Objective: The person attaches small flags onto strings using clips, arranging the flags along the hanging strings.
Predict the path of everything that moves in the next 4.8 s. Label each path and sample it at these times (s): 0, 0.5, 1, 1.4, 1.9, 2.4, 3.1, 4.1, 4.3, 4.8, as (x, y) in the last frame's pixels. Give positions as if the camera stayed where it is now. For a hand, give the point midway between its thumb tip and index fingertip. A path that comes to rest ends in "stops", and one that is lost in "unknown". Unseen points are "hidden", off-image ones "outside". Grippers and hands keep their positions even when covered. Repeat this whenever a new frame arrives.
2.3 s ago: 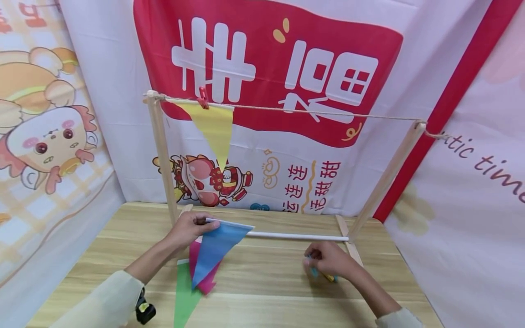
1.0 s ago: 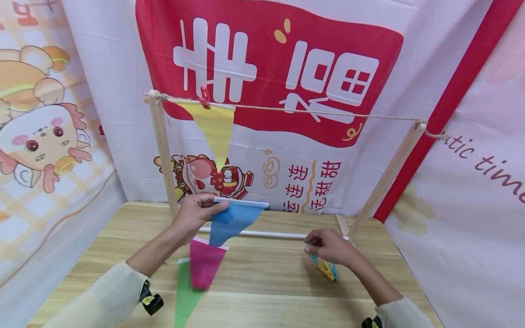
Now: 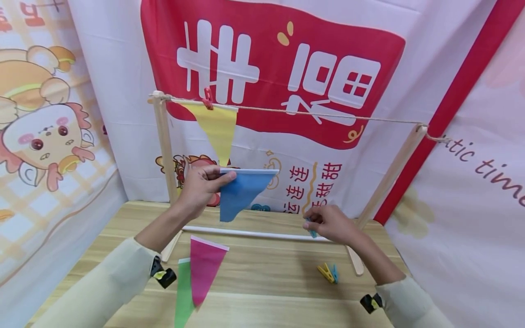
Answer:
blue triangular flag: (242, 189) (245, 177) (247, 167) (246, 162) (246, 153) (249, 149) (252, 139) (257, 133) stops
teal clothespin: (313, 230) (313, 221) (311, 213) (310, 209) (307, 197) (304, 188) (299, 171) (294, 142) (293, 131) (283, 106)
left hand: (231, 173) (234, 160) (235, 150) (233, 145) (233, 135) (234, 131) (237, 120) (242, 113) stops
right hand: (299, 222) (299, 213) (297, 206) (296, 200) (293, 191) (291, 181) (285, 162) (282, 132) (281, 118) (275, 91)

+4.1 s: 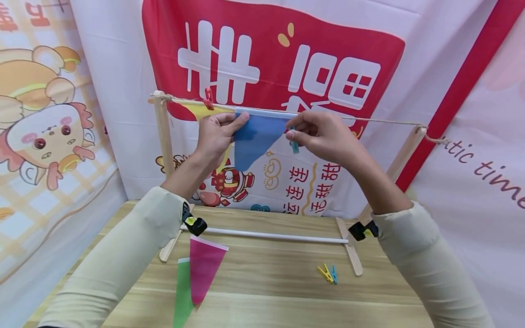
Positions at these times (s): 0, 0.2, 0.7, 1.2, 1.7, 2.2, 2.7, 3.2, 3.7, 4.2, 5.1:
teal clothespin: (294, 143) (292, 132) (283, 107) (270, 97) (265, 101) (266, 105) stops
left hand: (242, 113) (242, 113) (244, 115) (247, 112) (247, 113) (247, 111) (246, 112) (246, 114) (248, 119) (242, 125) (234, 132)
right hand: (282, 132) (281, 119) (275, 92) (264, 79) (258, 84) (259, 89) (259, 92) (258, 93) (262, 91) (271, 93) (274, 108)

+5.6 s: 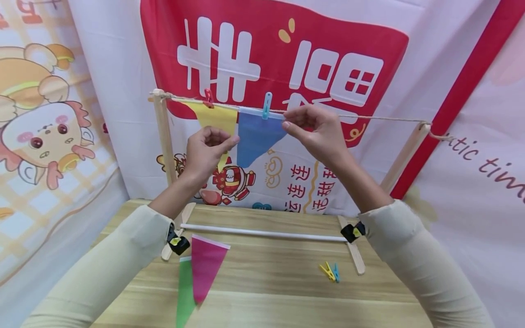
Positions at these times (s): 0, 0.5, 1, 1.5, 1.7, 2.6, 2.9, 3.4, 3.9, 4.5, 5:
left hand: (230, 136) (228, 142) (228, 153) (227, 171) (228, 179) (221, 198) (221, 201) (221, 205) (218, 212) (215, 226) (206, 238)
right hand: (280, 119) (284, 132) (291, 145) (300, 159) (303, 166) (309, 184) (307, 191) (308, 203) (307, 212) (307, 221) (309, 228)

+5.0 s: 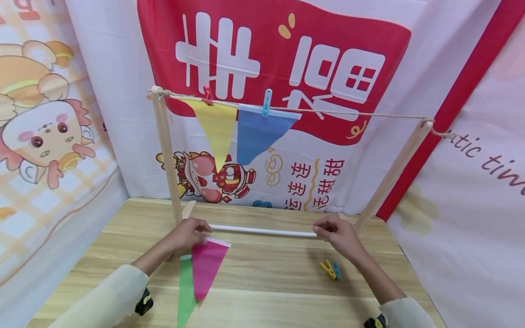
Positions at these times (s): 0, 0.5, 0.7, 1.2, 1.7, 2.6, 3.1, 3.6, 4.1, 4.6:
pink triangular flag: (206, 261) (206, 262) (206, 260) (208, 260) (207, 260) (215, 255) (218, 252) (227, 247) (233, 239) (238, 237)
yellow clothespin: (328, 269) (328, 269) (328, 269) (328, 269) (328, 269) (329, 271) (331, 271) (324, 266) (324, 257) (323, 245)
left hand: (206, 236) (201, 239) (202, 240) (200, 240) (199, 241) (201, 235) (205, 232) (209, 228) (213, 226) (218, 221)
right hand: (310, 226) (313, 239) (315, 243) (318, 249) (317, 253) (317, 264) (320, 263) (318, 258) (314, 242) (316, 237)

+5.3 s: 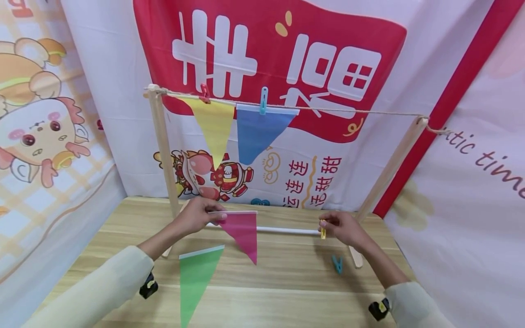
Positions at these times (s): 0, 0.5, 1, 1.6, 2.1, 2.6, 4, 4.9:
pink triangular flag: (243, 231) (244, 232) (246, 227) (250, 221) (260, 212) (267, 203) (287, 178) (301, 166)
yellow clothespin: (322, 230) (322, 221) (320, 211) (320, 196) (318, 185) (318, 176) (321, 153) (335, 131)
left hand: (223, 214) (225, 214) (229, 210) (234, 201) (241, 193) (246, 185) (264, 157) (276, 143)
right hand: (315, 221) (313, 213) (312, 204) (314, 191) (310, 179) (309, 170) (310, 144) (325, 121)

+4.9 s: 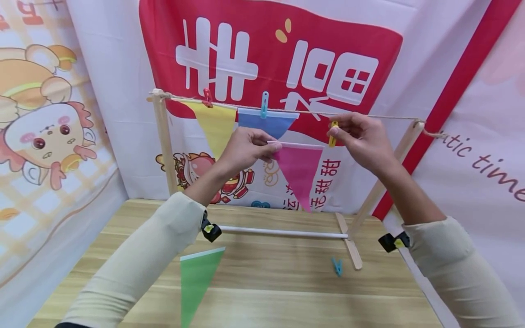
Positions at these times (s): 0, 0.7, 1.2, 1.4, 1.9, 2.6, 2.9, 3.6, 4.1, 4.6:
pink triangular flag: (300, 168) (305, 166) (317, 158) (320, 152) (327, 146) stops
yellow clothespin: (333, 134) (332, 129) (335, 114) (336, 109) (336, 102) (332, 103) (330, 108) (327, 111) stops
left hand: (276, 146) (285, 143) (293, 132) (294, 126) (300, 118) (302, 116) (302, 115) (302, 115) (299, 120) (297, 123)
right hand: (324, 125) (323, 116) (329, 100) (329, 96) (330, 89) (327, 88) (324, 92) (317, 98) (318, 99) (325, 95)

